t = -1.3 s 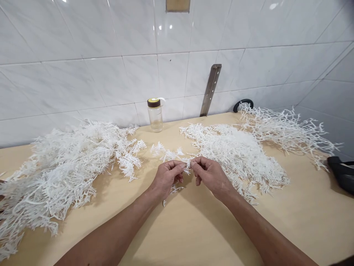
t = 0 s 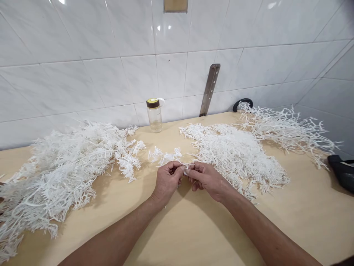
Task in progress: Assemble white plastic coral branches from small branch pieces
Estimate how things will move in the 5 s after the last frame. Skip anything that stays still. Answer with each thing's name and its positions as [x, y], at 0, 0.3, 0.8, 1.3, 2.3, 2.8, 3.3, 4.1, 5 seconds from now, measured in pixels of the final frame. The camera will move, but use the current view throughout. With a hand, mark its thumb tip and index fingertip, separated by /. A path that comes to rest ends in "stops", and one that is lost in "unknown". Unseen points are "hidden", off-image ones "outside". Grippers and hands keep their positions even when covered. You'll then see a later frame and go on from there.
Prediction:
right hand: [185, 171]/[189, 175] [188, 173]/[188, 174] [186, 169]/[188, 173] [187, 172]/[189, 175] [202, 162]/[202, 162] [187, 165]/[189, 173] [186, 166]/[191, 174] [200, 163]/[199, 164] [180, 169]/[186, 179]

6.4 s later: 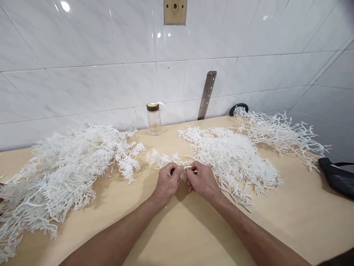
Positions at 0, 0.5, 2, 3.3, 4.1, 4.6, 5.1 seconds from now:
white plastic coral branch: [168, 161] [168, 160] [163, 157] [174, 160] [174, 161] [174, 156] [174, 157]
left hand: [185, 166]/[180, 175] [185, 164]/[182, 172] [181, 165]/[176, 171] [187, 169]/[183, 174] [185, 175]/[183, 176] [183, 162]/[179, 170] [184, 163]/[181, 171]
right hand: [188, 172]/[189, 174] [183, 170]/[186, 175] [211, 162]/[205, 158] [190, 166]/[191, 169] [189, 163]/[189, 171] [188, 166]/[187, 170] [189, 163]/[187, 165]

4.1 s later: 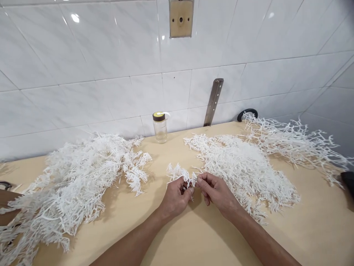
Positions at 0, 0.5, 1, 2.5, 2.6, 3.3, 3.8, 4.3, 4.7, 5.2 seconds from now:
left hand: [194, 190]/[192, 191] [192, 178]/[188, 185] [192, 179]/[189, 186] [187, 178]/[181, 190] [188, 178]/[181, 190] [188, 179]/[178, 189] [190, 182]/[182, 192] [191, 183]/[185, 193] [190, 182]/[181, 192] [188, 184]/[180, 192]
right hand: [198, 178]/[198, 185] [196, 180]/[195, 184] [197, 178]/[195, 178] [189, 188]/[191, 190] [189, 188]/[191, 190] [195, 177]/[192, 182] [194, 180]/[193, 185] [195, 180]/[193, 184] [198, 182]/[196, 185] [197, 183]/[197, 188]

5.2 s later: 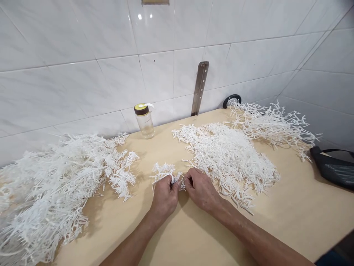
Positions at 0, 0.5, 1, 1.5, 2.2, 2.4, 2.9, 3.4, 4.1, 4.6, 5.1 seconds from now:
left hand: [179, 181]/[171, 191] [179, 180]/[172, 189] [177, 176]/[173, 186] [179, 178]/[169, 190] [179, 181]/[171, 191] [178, 179]/[170, 191] [180, 180]/[171, 192] [179, 179]/[170, 191] [181, 180]/[175, 192] [182, 182]/[178, 189] [183, 181]/[176, 191]
right hand: [188, 178]/[189, 183] [199, 168]/[200, 174] [193, 170]/[189, 169] [185, 177]/[183, 180] [187, 177]/[188, 181] [201, 166]/[200, 168] [185, 179]/[181, 181] [186, 179]/[185, 183] [203, 162]/[203, 162] [186, 180]/[184, 185] [188, 181]/[186, 189]

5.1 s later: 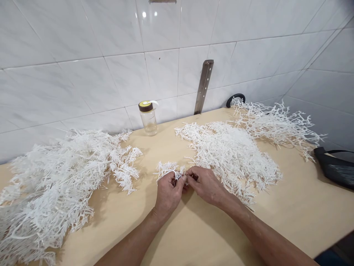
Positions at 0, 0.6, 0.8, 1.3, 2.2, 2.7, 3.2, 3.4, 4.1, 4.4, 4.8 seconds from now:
white plastic coral branch: [171, 171] [171, 169] [169, 169] [170, 169] [173, 164] [170, 163] stops
left hand: [186, 176]/[179, 186] [186, 175]/[183, 180] [186, 175]/[179, 184] [182, 176]/[177, 187] [181, 173]/[176, 180] [179, 170]/[174, 177] [181, 171]/[176, 178] [180, 171]/[176, 178] stops
right hand: [190, 176]/[188, 184] [186, 176]/[186, 181] [187, 177]/[186, 181] [187, 179]/[186, 183] [195, 166]/[197, 168] [189, 172]/[188, 170] [184, 177]/[183, 180] [186, 177]/[183, 181] [187, 177]/[183, 180] [187, 177]/[183, 180] [183, 176]/[183, 181]

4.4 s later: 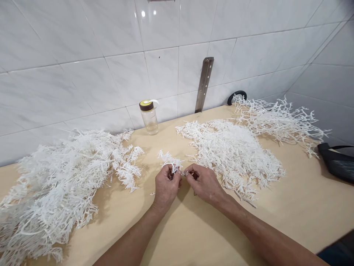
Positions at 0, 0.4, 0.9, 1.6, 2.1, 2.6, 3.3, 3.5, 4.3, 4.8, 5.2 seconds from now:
white plastic coral branch: [171, 162] [171, 162] [172, 163] [173, 163] [172, 165] [170, 162] [173, 161] [173, 165] [174, 167] [176, 169] [176, 169]
left hand: [180, 171]/[176, 175] [180, 171]/[176, 175] [181, 172]/[177, 175] [183, 172]/[178, 174] [183, 174]/[179, 173] [185, 170]/[180, 171] [182, 168]/[185, 171] [182, 170]/[187, 173] [186, 183]/[194, 173] [188, 188]/[194, 168] [187, 186]/[193, 166]
right hand: [188, 174]/[185, 177] [184, 173]/[184, 178] [184, 173]/[183, 176] [186, 175]/[186, 178] [188, 177]/[190, 179] [191, 168]/[193, 174] [202, 160]/[200, 160] [195, 164]/[193, 164] [188, 167]/[189, 181] [187, 173]/[187, 180] [189, 180]/[185, 179]

